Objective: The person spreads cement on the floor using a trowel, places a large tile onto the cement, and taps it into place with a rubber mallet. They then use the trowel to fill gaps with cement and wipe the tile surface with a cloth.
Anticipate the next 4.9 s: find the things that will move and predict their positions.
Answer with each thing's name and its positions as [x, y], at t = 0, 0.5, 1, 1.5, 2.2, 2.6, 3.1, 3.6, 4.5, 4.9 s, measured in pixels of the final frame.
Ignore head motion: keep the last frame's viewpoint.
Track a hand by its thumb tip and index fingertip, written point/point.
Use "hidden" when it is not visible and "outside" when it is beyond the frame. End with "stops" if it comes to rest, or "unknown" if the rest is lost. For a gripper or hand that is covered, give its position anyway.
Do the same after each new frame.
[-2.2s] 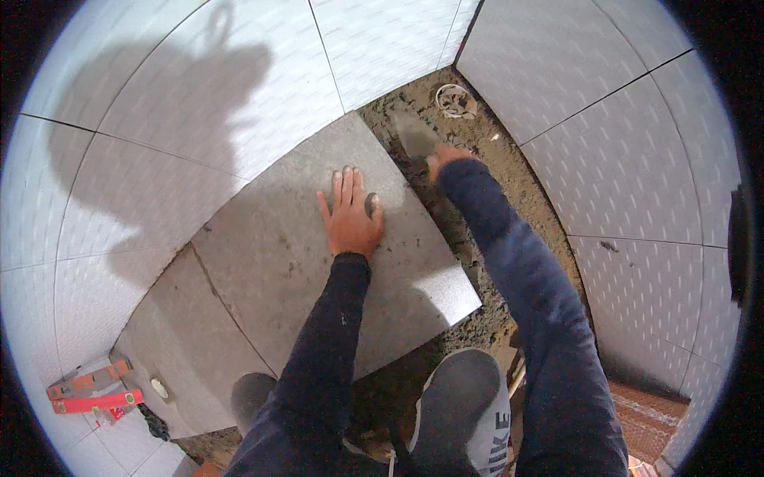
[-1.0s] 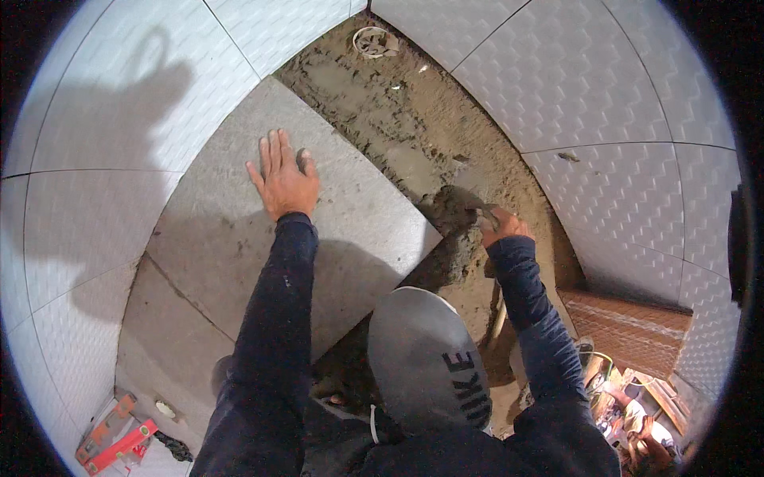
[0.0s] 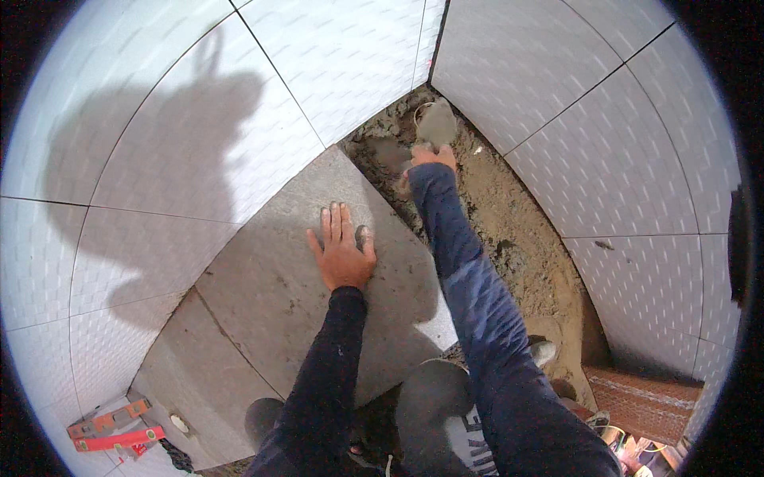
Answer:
pointed steel trowel: [437, 132] [430, 167] [510, 272] [469, 229] [436, 129] [447, 124] [419, 120] [460, 239] [512, 285] [500, 316]
right hand: [414, 142]/[418, 146] [438, 190]/[439, 194] [517, 294]/[522, 284] [485, 258]/[484, 253] [427, 146]/[439, 148] [435, 139]/[448, 137] [413, 130]/[415, 143] [484, 249]/[491, 239] [526, 306]/[533, 296] [512, 335]/[516, 331]

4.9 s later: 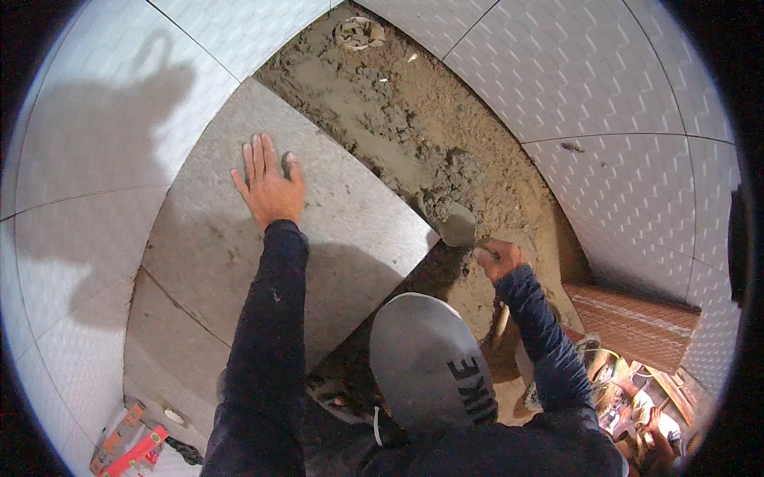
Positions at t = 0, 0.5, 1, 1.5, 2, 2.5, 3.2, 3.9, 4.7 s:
pointed steel trowel: [463, 234] [432, 72] [367, 37] [351, 39] [451, 179] [430, 176] [375, 51] [378, 41] [373, 34]
right hand: [480, 254]/[483, 249] [446, 110]/[446, 105] [370, 58]/[377, 57] [358, 51]/[372, 56] [474, 199]/[479, 191] [447, 190]/[451, 186] [359, 66]/[370, 63] [377, 50]/[377, 58] [379, 34]/[386, 49]

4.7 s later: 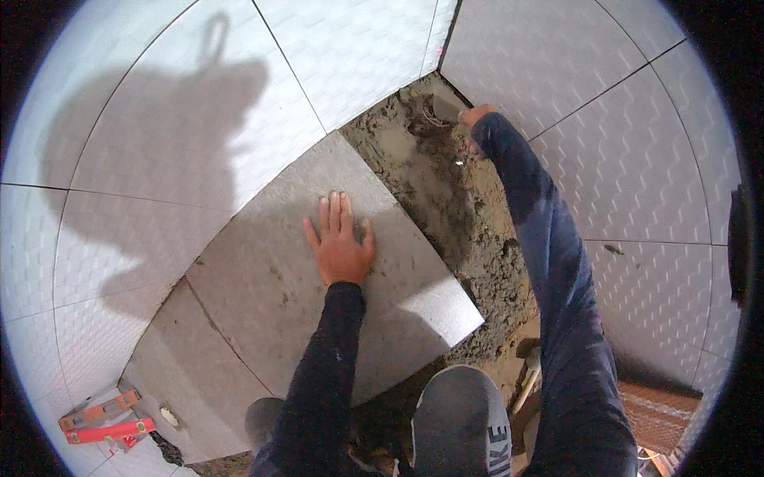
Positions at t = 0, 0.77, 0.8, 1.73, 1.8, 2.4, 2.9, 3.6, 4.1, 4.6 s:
pointed steel trowel: [454, 111] [390, 144] [389, 143] [471, 207] [474, 208] [467, 263] [514, 332] [541, 287] [479, 242] [458, 217]
right hand: [459, 112]/[463, 129] [390, 173]/[397, 170] [395, 172]/[401, 169] [487, 217]/[493, 217] [487, 217]/[493, 217] [483, 254]/[497, 254] [524, 350]/[529, 341] [530, 294]/[534, 293] [487, 261]/[495, 254] [462, 235]/[472, 227]

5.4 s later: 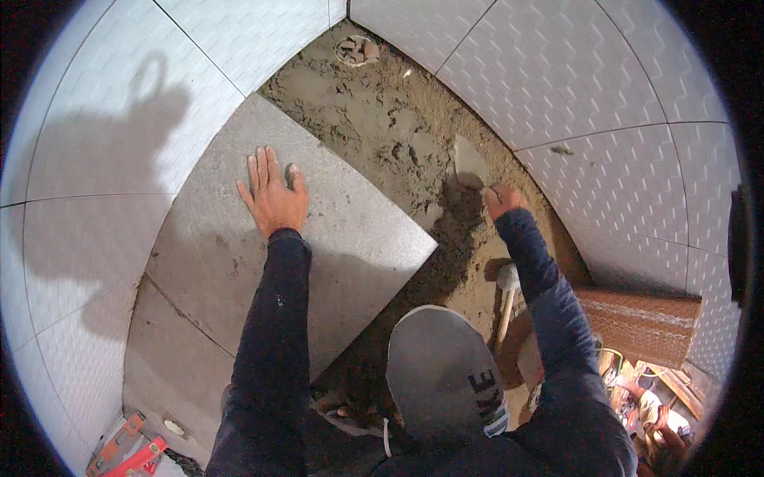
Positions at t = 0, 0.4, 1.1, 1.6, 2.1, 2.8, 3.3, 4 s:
pointed steel trowel: [475, 173] [459, 224] [535, 243] [534, 256] stops
rubber mallet with wooden handle: [507, 299] [507, 299] [507, 299] [473, 368] [457, 354] [217, 221] [205, 207] [282, 172]
left hand: [292, 170]/[268, 149] [292, 169]/[268, 148] [292, 167]/[265, 147] [375, 268]/[368, 239] [183, 269]/[160, 267] [183, 265]/[158, 268] [184, 267]/[157, 269] [245, 201]/[222, 181]
right hand: [482, 194]/[489, 190] [476, 252]/[481, 245] [535, 262]/[541, 258] [505, 293]/[522, 287] [514, 281]/[520, 277] [224, 244]/[242, 234] [219, 242]/[233, 228] [294, 196]/[316, 195]

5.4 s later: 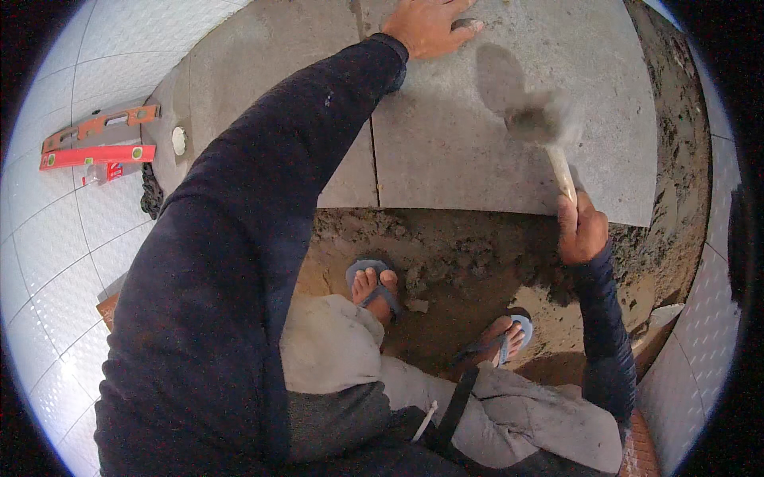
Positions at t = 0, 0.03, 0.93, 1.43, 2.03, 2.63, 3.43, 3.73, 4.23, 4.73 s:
rubber mallet with wooden handle: [556, 159] [564, 150] [514, 155] [575, 9] outside [601, 0] [602, 304] [605, 304] [564, 118] [525, 136]
left hand: [478, 24]/outside [478, 24]/outside [480, 26]/outside outside outside [526, 4]/outside [457, 339]/[485, 326] [355, 217]/[366, 182] [426, 103]/[413, 57] [428, 102]/[415, 57]
right hand: [565, 199]/[564, 206] [564, 201]/[556, 212] [523, 189]/[533, 198] [582, 48]/[589, 60] [553, 23]/[564, 41] [602, 37]/[604, 60] [590, 324]/[581, 316] [582, 311]/[576, 307] [559, 174]/[564, 176] [517, 180]/[528, 184]

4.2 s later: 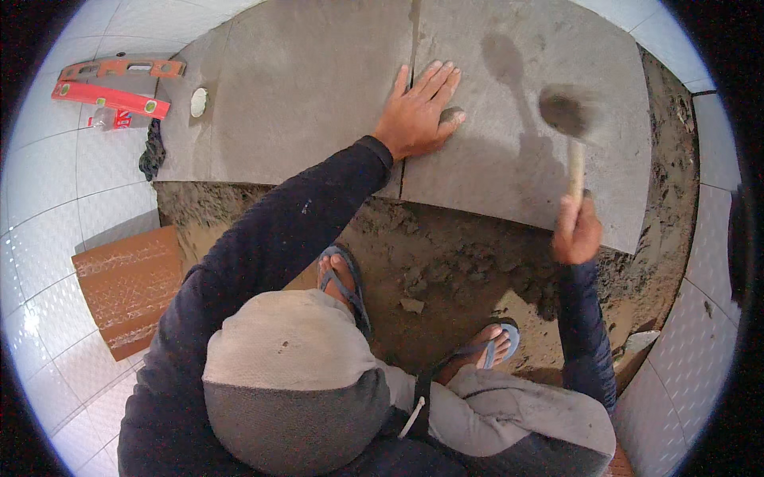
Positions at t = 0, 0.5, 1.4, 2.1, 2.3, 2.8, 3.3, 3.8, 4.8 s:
pointed steel trowel: [633, 346] [633, 346] [633, 346] [633, 346] [633, 346] [633, 346] [633, 346] [625, 252] outside
rubber mallet with wooden handle: [575, 150] [539, 161] [553, 137] [550, 112] [515, 53] [487, 29] [570, 308] [558, 313] [510, 333]
left hand: [459, 117]/[457, 74] [461, 116]/[459, 75] [451, 83]/[439, 41] [451, 73]/[448, 37] [448, 66]/[443, 32] [445, 66]/[443, 32] [412, 114]/[418, 77] [335, 203]/[334, 174] [440, 123]/[432, 81]
right hand: [566, 197]/[568, 200] [528, 198]/[536, 204] [552, 181]/[532, 196] [557, 170]/[550, 174] [547, 106]/[527, 124] [513, 61]/[498, 86] [545, 326]/[542, 339] [583, 279]/[590, 282] outside

